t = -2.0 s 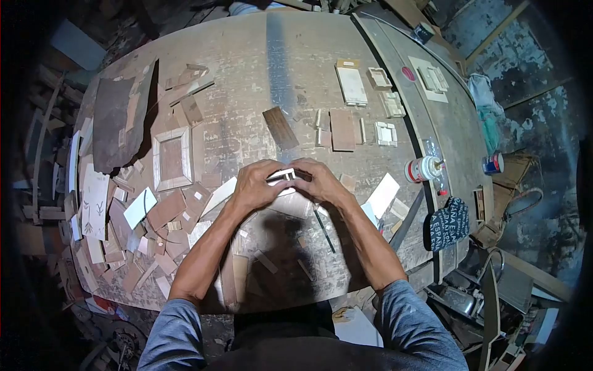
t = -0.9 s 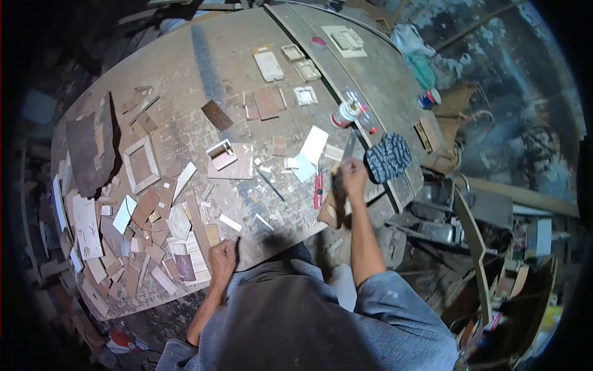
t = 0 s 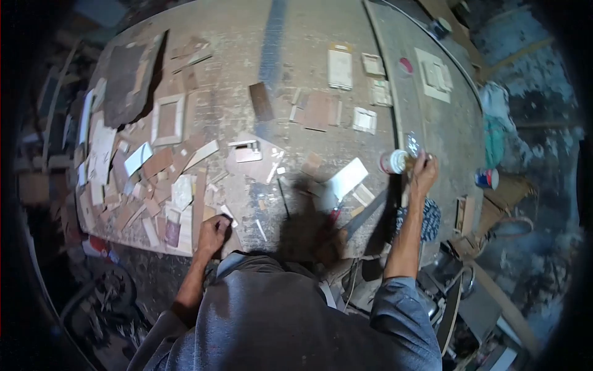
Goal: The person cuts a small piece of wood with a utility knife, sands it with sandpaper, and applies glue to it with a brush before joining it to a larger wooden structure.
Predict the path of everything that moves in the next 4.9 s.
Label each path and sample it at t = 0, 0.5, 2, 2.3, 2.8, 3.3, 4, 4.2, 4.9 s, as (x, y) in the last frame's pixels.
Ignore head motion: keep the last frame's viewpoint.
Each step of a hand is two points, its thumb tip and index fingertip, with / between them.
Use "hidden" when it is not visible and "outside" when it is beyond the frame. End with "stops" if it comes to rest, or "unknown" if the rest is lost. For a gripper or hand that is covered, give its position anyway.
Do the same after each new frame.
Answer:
glue brush: (414, 159) (437, 171) (271, 156) (269, 158) (264, 157) (260, 154) (261, 158) (263, 158) (276, 152)
left hand: (226, 221)/(227, 222) (225, 228)/(224, 230) (197, 214)/(200, 212) (196, 218)/(199, 217) (195, 217)/(198, 218) (208, 192)/(207, 186) (231, 149)/(231, 141) stops
right hand: (422, 153)/(422, 156) (464, 178)/(454, 181) (283, 167)/(285, 158) (279, 171)/(278, 163) (273, 170)/(271, 161) (271, 168)/(270, 160) (272, 174)/(272, 164) (274, 173)/(274, 163) (285, 168)/(286, 158)

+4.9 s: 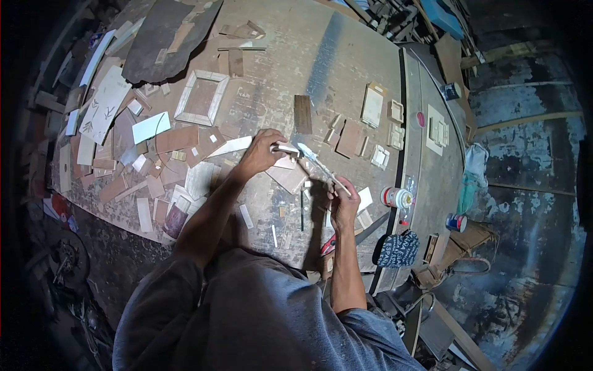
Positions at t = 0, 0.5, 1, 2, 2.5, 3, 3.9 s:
glue brush: (324, 169) (323, 172) (327, 173) (330, 176) (326, 179) stops
right hand: (334, 186)/(334, 178) (334, 188)/(333, 179) (338, 190)/(338, 182) (339, 193)/(339, 185) (338, 197)/(338, 188) (339, 197)/(339, 189) (336, 200)/(335, 193)

